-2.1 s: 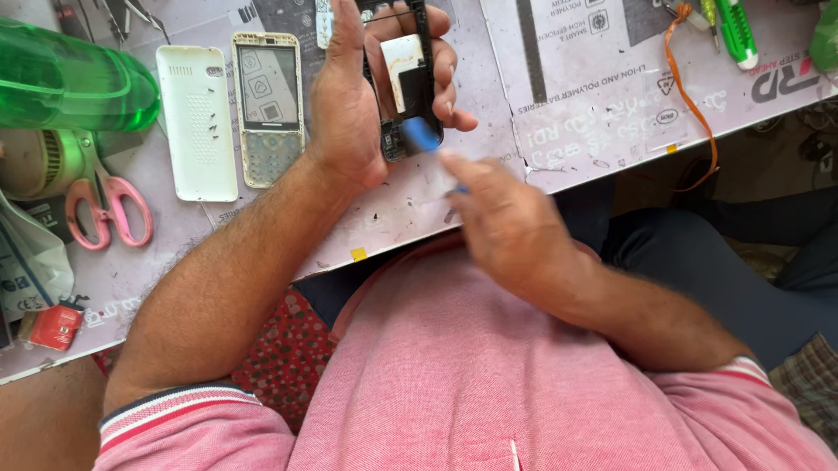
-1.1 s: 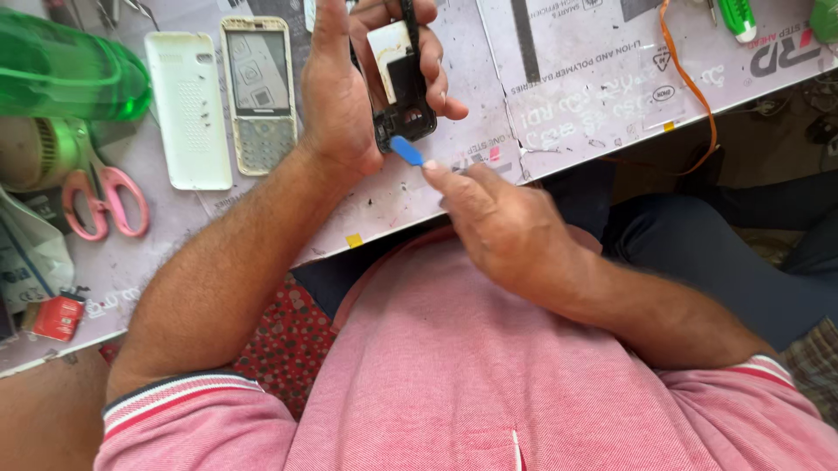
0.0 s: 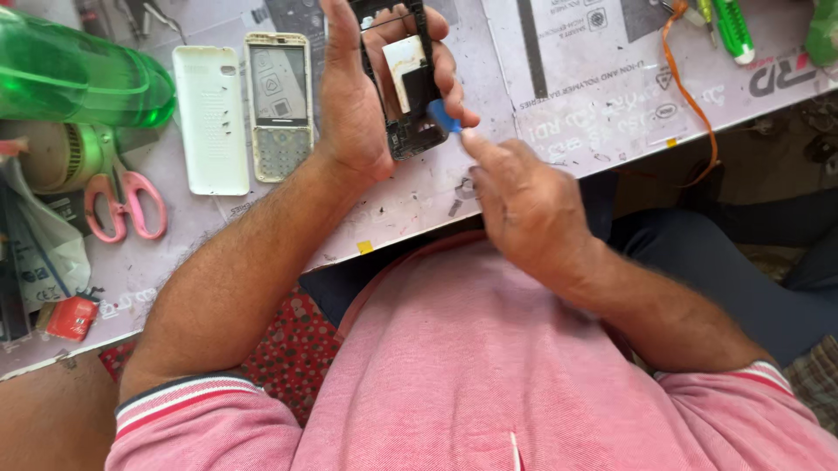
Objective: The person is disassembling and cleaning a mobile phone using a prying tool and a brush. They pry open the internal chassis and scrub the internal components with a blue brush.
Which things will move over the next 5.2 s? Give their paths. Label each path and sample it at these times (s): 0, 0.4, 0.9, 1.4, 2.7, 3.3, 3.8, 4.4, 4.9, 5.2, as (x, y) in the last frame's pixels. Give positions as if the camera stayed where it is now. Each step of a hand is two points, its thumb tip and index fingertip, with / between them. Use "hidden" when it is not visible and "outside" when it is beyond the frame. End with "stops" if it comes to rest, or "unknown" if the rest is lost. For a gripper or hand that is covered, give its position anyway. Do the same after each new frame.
blue toothbrush: (487, 167) (459, 185) (455, 191) (476, 182) (528, 125) (532, 132) (577, 79) (532, 61) (493, 116) (509, 70)
left hand: (317, 8)/(439, 31) (316, 8)/(435, 31) (324, 7)/(442, 30) (327, 3)/(438, 31) outside/(456, 29) outside/(483, 22) outside/(485, 20) outside/(491, 26) outside/(492, 20) outside/(491, 15)
right hand: (463, 181)/(449, 147) (467, 184)/(449, 146) (457, 189)/(442, 151) (482, 185)/(451, 162) (516, 142)/(483, 103) (533, 120)/(494, 98) (541, 82)/(522, 48) (509, 71)/(469, 47) (488, 81)/(438, 52) (489, 88)/(457, 66)

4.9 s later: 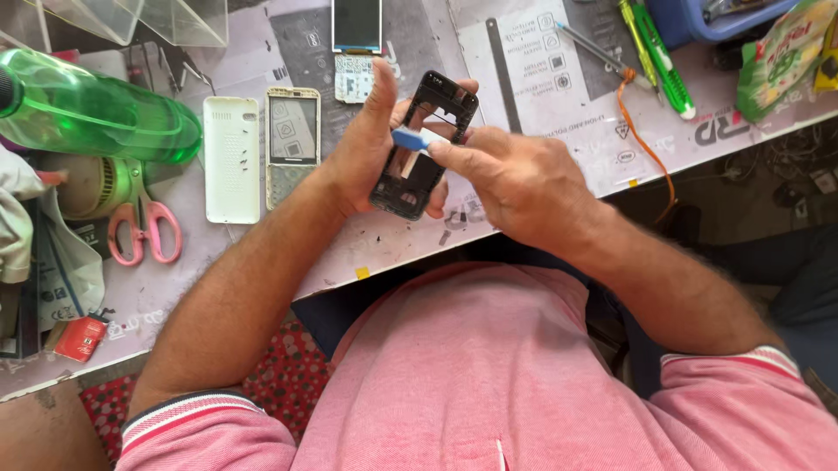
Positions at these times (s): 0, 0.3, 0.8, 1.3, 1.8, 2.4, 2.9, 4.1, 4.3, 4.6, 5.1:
blue toothbrush: (478, 160) (490, 126) (571, 85) (571, 94) (571, 94) (571, 94) (571, 94) (516, 161) (495, 142) (502, 145) (501, 147)
left hand: (362, 57)/(475, 89) (355, 50)/(474, 86) (396, 72)/(468, 99) (302, 34)/(415, 65) outside (333, 72)/(372, 48) (437, 190)/(415, 105) (428, 208)/(401, 155) (430, 206)/(402, 155) (432, 208)/(397, 170) (431, 210)/(396, 180)
right hand: (473, 133)/(434, 110) (475, 139)/(448, 122) (566, 96)/(576, 62) (461, 123)/(460, 98) (366, 78)/(360, 55) (444, 169)/(440, 163) (506, 121)/(506, 123) (526, 164)/(512, 142) (498, 151)/(488, 130) (513, 154)/(503, 135) (507, 148)/(494, 127)

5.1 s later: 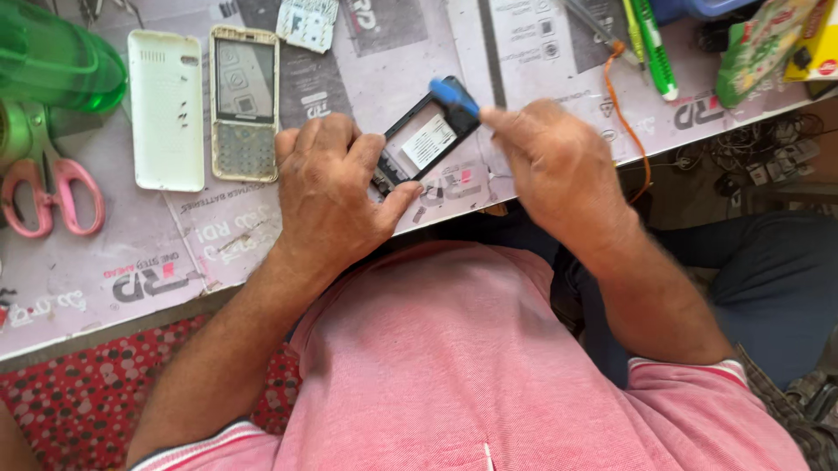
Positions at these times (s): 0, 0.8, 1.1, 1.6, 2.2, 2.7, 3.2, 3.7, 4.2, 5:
blue toothbrush: (504, 126) (494, 128) (535, 111) (539, 115) (546, 120) (549, 61) (562, 84) (540, 102) (538, 68) (557, 53)
left hand: (417, 191)/(381, 155) (423, 195)/(377, 106) (420, 183)/(394, 119) (419, 163)/(409, 147) (441, 160)/(432, 140) (419, 130)/(453, 100) (394, 96)/(453, 85) (414, 89)/(468, 71) (408, 79)/(469, 72) (412, 87)/(475, 82)
right hand: (506, 126)/(495, 102) (498, 148)/(493, 121) (535, 132)/(541, 107) (531, 133)/(539, 111) (512, 141)/(532, 97) (523, 79)/(540, 60) (540, 102)/(551, 55) (531, 117)/(529, 70) (530, 85)/(547, 51) (550, 67)/(560, 46)

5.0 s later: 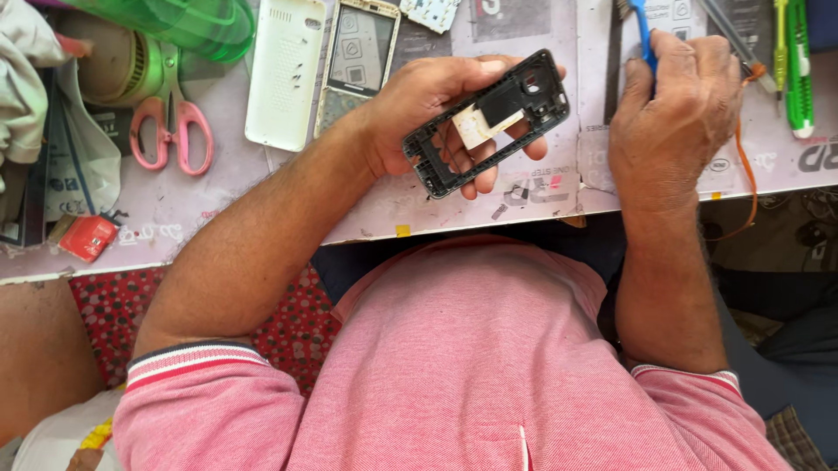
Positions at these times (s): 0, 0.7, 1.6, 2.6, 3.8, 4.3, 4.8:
blue toothbrush: (649, 55) (651, 59) (645, 64) (641, 59) (644, 86) stops
left hand: (490, 64)/(555, 71) (492, 76)/(557, 91) (483, 62)/(533, 83) (483, 61)/(527, 94) (491, 57)/(530, 92) (487, 54)/(528, 94) (501, 72)/(529, 102)
right hand: (638, 69)/(654, 47) (639, 76)/(650, 49) (634, 76)/(642, 54) (626, 71)/(639, 55) (700, 58)/(711, 53) outside (773, 96)/(786, 99)

